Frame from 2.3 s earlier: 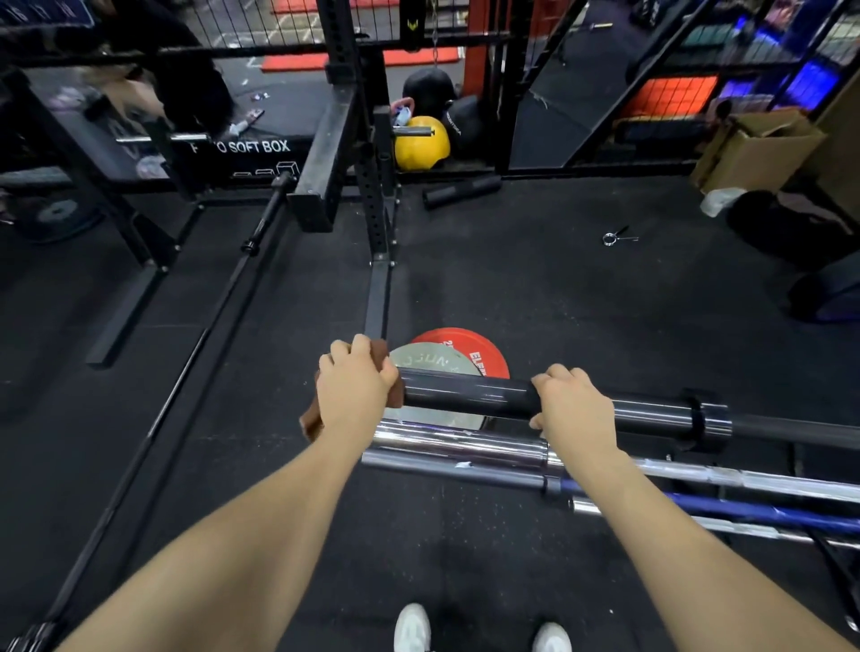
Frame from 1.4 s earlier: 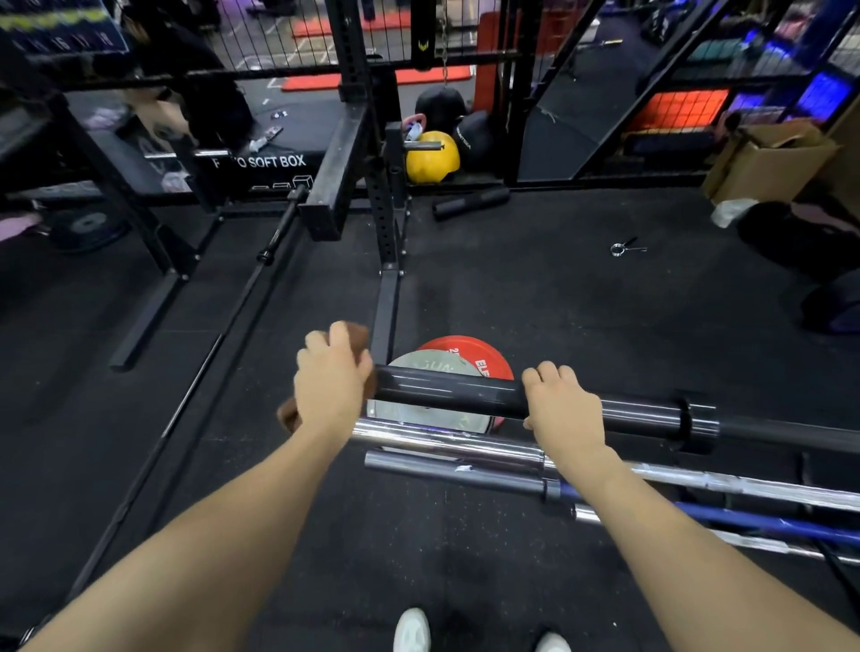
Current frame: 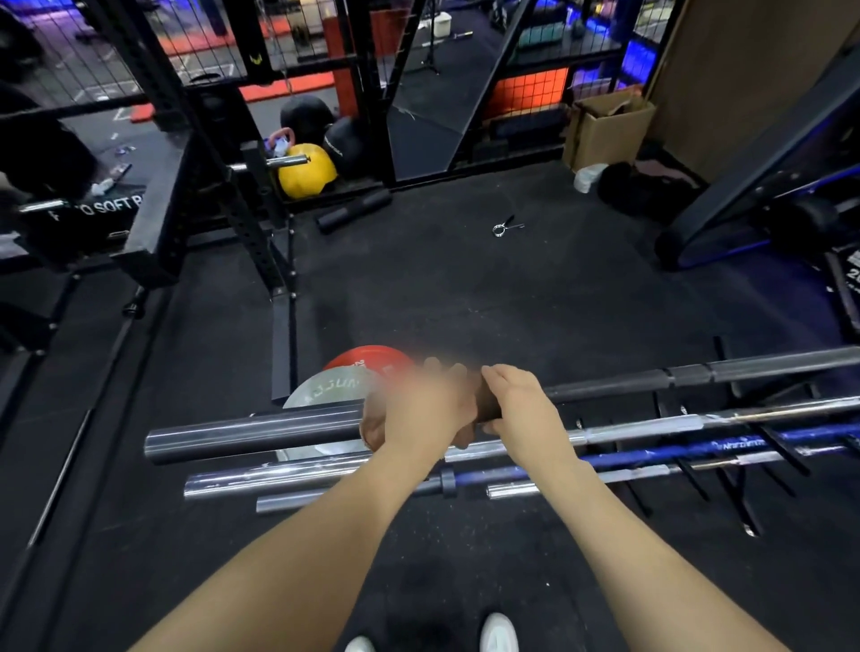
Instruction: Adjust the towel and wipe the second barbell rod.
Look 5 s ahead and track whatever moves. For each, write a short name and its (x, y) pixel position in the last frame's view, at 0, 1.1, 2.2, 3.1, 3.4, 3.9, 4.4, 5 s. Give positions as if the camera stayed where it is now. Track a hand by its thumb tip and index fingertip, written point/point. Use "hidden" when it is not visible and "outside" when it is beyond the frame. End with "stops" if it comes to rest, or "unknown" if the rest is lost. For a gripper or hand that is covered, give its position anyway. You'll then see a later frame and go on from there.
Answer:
brown towel: (403, 414) (388, 416) (169, 447) (179, 444) (186, 436) (207, 405) (354, 399) (415, 406)
left hand: (470, 389)/(457, 368) (449, 413)/(435, 394) (244, 412)/(228, 403) (238, 423)/(233, 405) (185, 423)/(172, 408) (255, 382)/(240, 352) (409, 381)/(402, 353) (478, 394)/(465, 367)
right hand: (492, 412)/(481, 367) (499, 421)/(485, 386) (384, 419)/(369, 403) (324, 419)/(309, 392) (330, 425)/(312, 399) (359, 413)/(342, 390) (477, 377)/(483, 365) (491, 410)/(485, 360)

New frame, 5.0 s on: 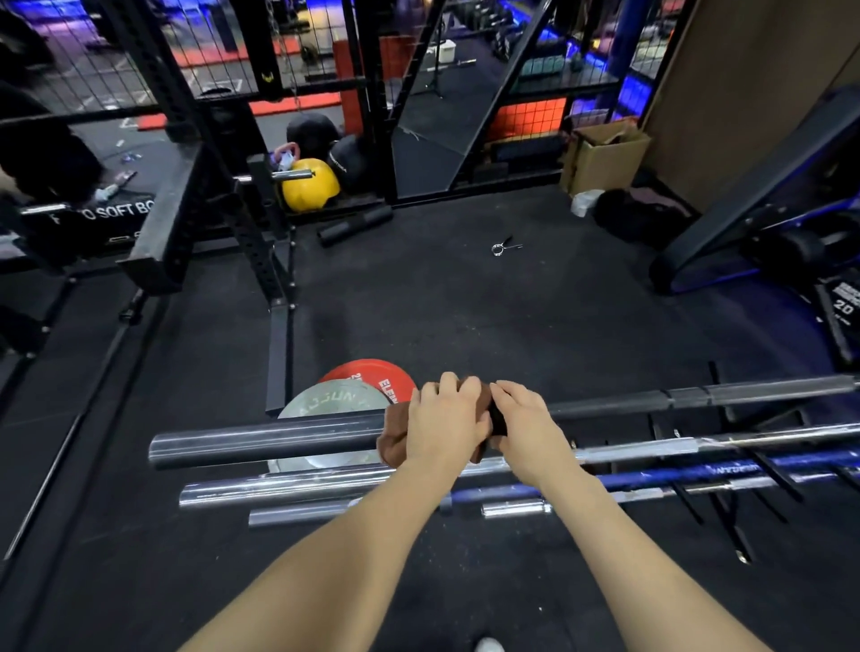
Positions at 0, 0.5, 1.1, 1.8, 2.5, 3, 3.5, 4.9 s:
brown towel: (419, 422) (324, 438) (269, 439) (216, 431) (155, 460) (229, 399) (411, 371) (381, 424)
left hand: (482, 412)/(469, 385) (381, 432)/(369, 408) (323, 446)/(316, 409) (250, 466)/(247, 429) (146, 449)/(137, 438) (214, 346)/(219, 335) (379, 348)/(400, 354) (311, 448)/(331, 407)
right hand: (495, 428)/(489, 378) (497, 431)/(487, 390) (498, 432)/(486, 394) (324, 439)/(308, 407) (327, 444)/(312, 417) (251, 382)/(252, 367) (401, 363)/(399, 339) (352, 441)/(370, 414)

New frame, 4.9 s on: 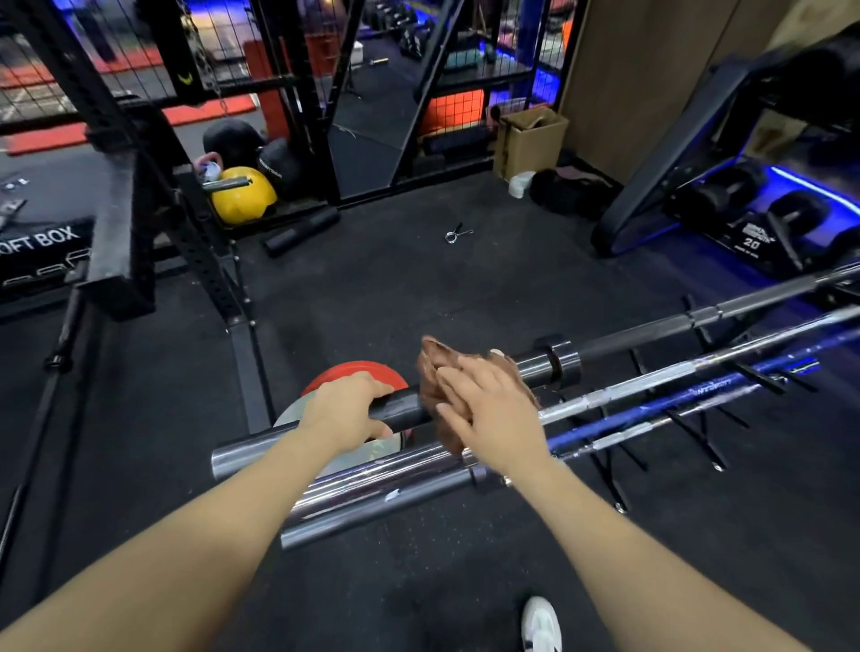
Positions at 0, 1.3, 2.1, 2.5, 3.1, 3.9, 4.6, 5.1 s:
brown towel: (464, 383) (488, 377) (444, 392) (436, 389) (310, 428) (426, 400) (270, 444) (301, 514)
left hand: (392, 424)/(396, 382) (337, 445)/(338, 389) (335, 436)/(350, 394) (262, 427)/(252, 397) (217, 452)/(224, 476) (218, 446)/(204, 446) (204, 458)/(206, 475) (216, 471)/(214, 468)
right hand: (444, 403)/(445, 378) (464, 386)/(472, 354) (410, 420)/(413, 392) (422, 403)/(432, 369) (270, 475)/(257, 436) (407, 414)/(399, 386) (239, 487)/(236, 437) (284, 531)/(280, 505)

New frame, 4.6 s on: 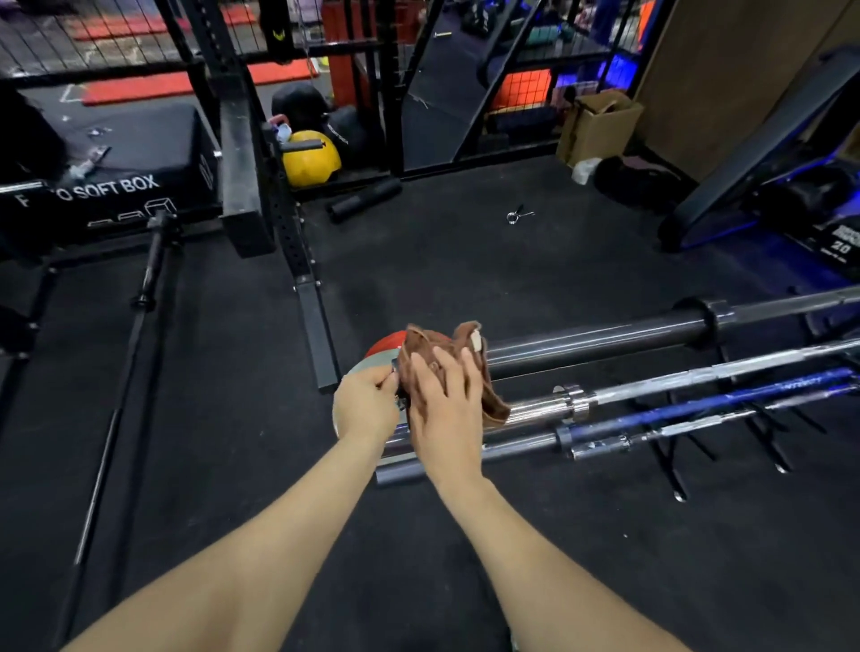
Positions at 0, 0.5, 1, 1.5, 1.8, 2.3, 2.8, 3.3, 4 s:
brown towel: (446, 368) (474, 434) (495, 380) (523, 368) (465, 368) (596, 351) (455, 391) (483, 385) (432, 463)
left hand: (390, 373)/(403, 386) (404, 385)/(409, 380) (411, 372)/(398, 363) (407, 377)/(404, 367) (399, 393)/(410, 380) (403, 369)/(390, 361) (399, 364)/(400, 366) (398, 379)/(404, 371) (372, 434)/(377, 443)
right hand: (415, 405)/(416, 358) (459, 448)/(454, 424) (476, 373)/(472, 341) (453, 345)/(448, 334) (415, 376)/(401, 354) (580, 343)/(594, 320) (438, 386)/(438, 364) (475, 372)/(492, 335) (419, 442)/(422, 409)

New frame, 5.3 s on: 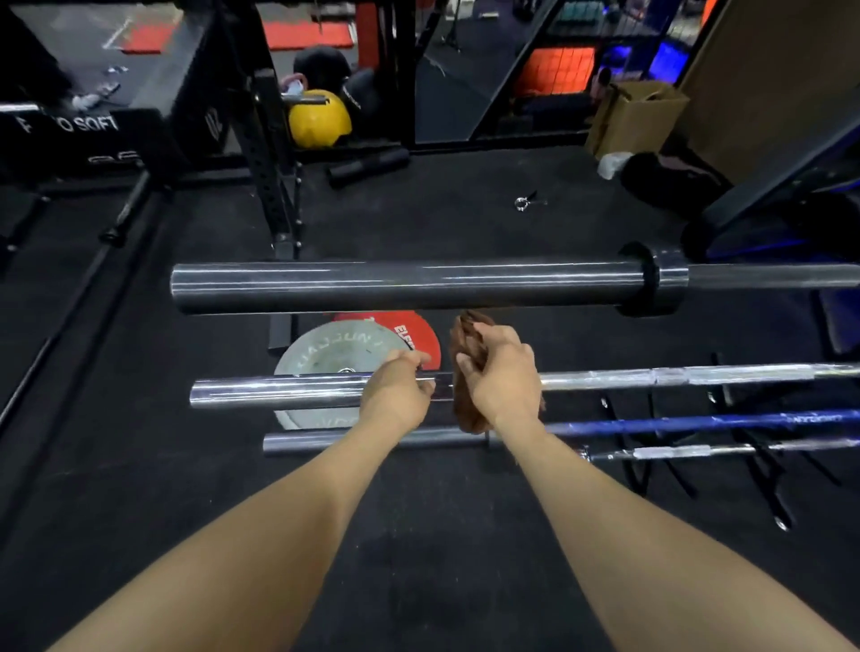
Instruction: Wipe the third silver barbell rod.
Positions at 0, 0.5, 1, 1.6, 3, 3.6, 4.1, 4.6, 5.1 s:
brown towel: (476, 368) (473, 384) (468, 390) (487, 390) (484, 379) (481, 377) (489, 386) (479, 374) (487, 380)
left hand: (428, 376)/(427, 355) (439, 402)/(432, 363) (444, 405)/(434, 363) (440, 400)/(426, 374) (443, 402)/(419, 384) (442, 396)/(419, 385) (442, 402)/(417, 389) (420, 406)/(399, 365) (406, 421)/(398, 392)
right hand: (468, 350)/(476, 322) (459, 350)/(465, 337) (449, 352)/(460, 342) (520, 366)/(503, 349) (465, 382)/(470, 349) (454, 365)/(466, 346) (470, 407)/(480, 378) (467, 376)/(481, 351) (462, 354)/(470, 347)

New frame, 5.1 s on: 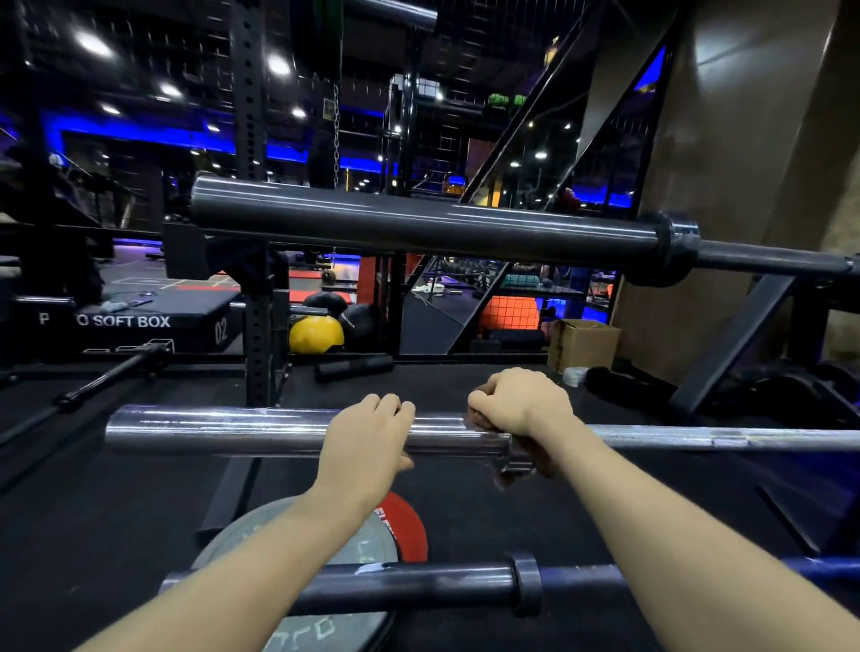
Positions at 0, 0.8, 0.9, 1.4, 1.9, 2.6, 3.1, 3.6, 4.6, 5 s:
brown towel: (508, 437) (497, 405) (504, 411) (519, 419) (456, 421) (490, 441) (496, 438) (500, 438) (362, 435) (409, 440)
left hand: (404, 494)/(397, 441) (381, 511)/(383, 447) (417, 479)/(397, 425) (399, 448)/(384, 424) (404, 444)/(386, 428) (523, 450)/(512, 388) (527, 431)/(508, 386) (525, 418)/(511, 386) (385, 411)/(368, 385) (427, 410)/(417, 385)
right hand: (476, 393)/(483, 399) (482, 397)/(482, 388) (486, 427)/(489, 399) (446, 410)/(437, 392) (404, 409)/(418, 391) (525, 461)/(498, 417) (510, 464)/(497, 409) (510, 464)/(494, 403) (505, 477)/(506, 423) (472, 463)/(471, 394)

